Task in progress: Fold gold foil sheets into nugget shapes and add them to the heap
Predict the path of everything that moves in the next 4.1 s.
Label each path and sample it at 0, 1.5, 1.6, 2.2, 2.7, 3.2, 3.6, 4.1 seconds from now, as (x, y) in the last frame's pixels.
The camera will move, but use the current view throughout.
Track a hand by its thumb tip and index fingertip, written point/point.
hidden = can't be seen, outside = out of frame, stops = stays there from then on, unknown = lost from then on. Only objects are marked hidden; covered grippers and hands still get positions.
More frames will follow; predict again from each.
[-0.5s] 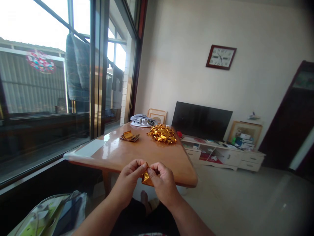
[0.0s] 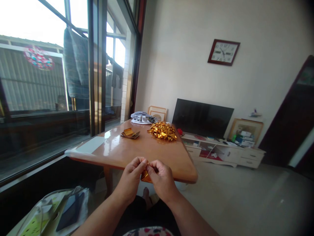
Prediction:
gold foil sheet folded into a nugget: (145, 174) (143, 166) (143, 166) (148, 172) (149, 170) (147, 166) (150, 161) (151, 163)
left hand: (147, 161)/(146, 168) (139, 156)/(139, 158) (139, 156)/(139, 159) (151, 168)/(149, 172) (151, 166)/(149, 169) (149, 161)/(147, 168) (148, 164)/(148, 164) (150, 166)/(151, 164)
right hand: (148, 166)/(148, 172) (152, 165)/(150, 169) (152, 165)/(151, 170) (151, 169)/(151, 173) (154, 166)/(154, 169) (156, 163)/(154, 165) (154, 163)/(153, 162) (155, 164)/(155, 164)

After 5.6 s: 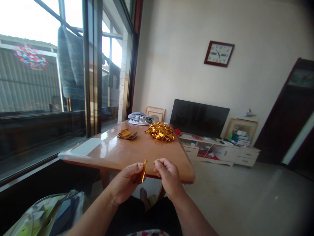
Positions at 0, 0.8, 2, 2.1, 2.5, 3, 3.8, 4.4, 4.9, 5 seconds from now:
gold foil sheet folded into a nugget: (143, 172) (147, 172) (148, 173) (148, 173) (148, 175) (154, 164) (152, 166) (149, 165) (147, 163) (147, 163)
left hand: (143, 166)/(144, 168) (149, 166)/(148, 170) (150, 168)/(149, 172) (150, 169)/(150, 173) (150, 169)/(152, 170) (139, 160)/(139, 166) (145, 163)/(144, 167) (142, 162)/(140, 164) stops
right hand: (157, 162)/(154, 166) (152, 165)/(151, 166) (161, 160)/(160, 166) (157, 162)/(158, 170) (155, 165)/(155, 172) (166, 157)/(164, 162) (164, 158)/(162, 164) (161, 159)/(160, 166) (157, 162)/(155, 162) (155, 163)/(154, 163)

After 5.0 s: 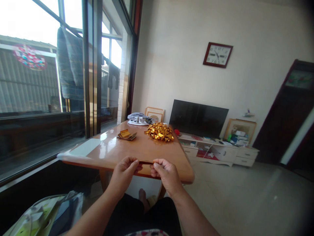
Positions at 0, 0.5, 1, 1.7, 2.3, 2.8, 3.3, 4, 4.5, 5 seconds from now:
left hand: (141, 161)/(139, 164) (143, 167)/(141, 165) (140, 165)/(140, 163) (143, 167)/(143, 161) (142, 167)/(143, 162) (142, 167)/(143, 161) (143, 167)/(143, 161) (143, 169)/(144, 163) stops
right hand: (155, 163)/(153, 163) (154, 166)/(153, 165) (155, 166)/(152, 163) (154, 168)/(151, 162) (154, 169)/(150, 162) stops

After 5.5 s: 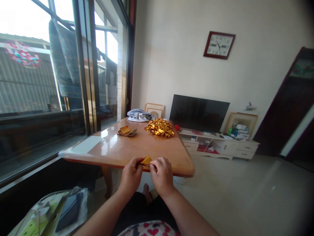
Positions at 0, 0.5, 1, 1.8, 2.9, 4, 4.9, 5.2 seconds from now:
right hand: (153, 166)/(151, 166) (154, 166)/(150, 157) (153, 166)/(149, 156) (154, 166)/(150, 159) (155, 165)/(152, 171) stops

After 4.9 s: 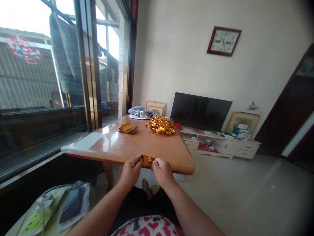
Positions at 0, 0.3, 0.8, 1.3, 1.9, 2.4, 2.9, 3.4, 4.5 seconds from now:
gold foil sheet folded into a nugget: (148, 161) (146, 161) (146, 160) (147, 158) (149, 153) (149, 144) (148, 137) (147, 132) (150, 133)
left hand: (142, 161)/(143, 154) (141, 161)/(142, 155) (140, 160)/(142, 157) (142, 161)/(144, 155) (144, 161)/(145, 152) (144, 144)/(145, 143) (144, 139)/(145, 141) (144, 134)/(145, 136) (146, 134)/(147, 135)
right hand: (156, 161)/(153, 168) (155, 162)/(153, 169) (153, 162)/(151, 169) (154, 160)/(151, 168) (153, 160)/(151, 158) (156, 151)/(153, 145) (155, 146)/(153, 144) (154, 143)/(152, 142) (154, 136)/(155, 138)

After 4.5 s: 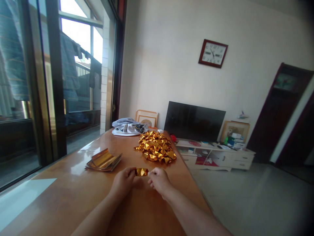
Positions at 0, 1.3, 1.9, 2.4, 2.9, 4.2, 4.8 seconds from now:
gold foil sheet folded into a nugget: (142, 172) hidden hidden hidden (172, 154) hidden hidden
left hand: (136, 171)/(138, 170) (127, 164)/(126, 163) (127, 164)/(126, 165) (128, 164)/(126, 164) (127, 164)/(126, 165) (103, 165)/(105, 167) (111, 165)/(109, 169)
right hand: (149, 173)/(150, 177) (167, 146)/(167, 149) (171, 148)/(172, 148) unknown

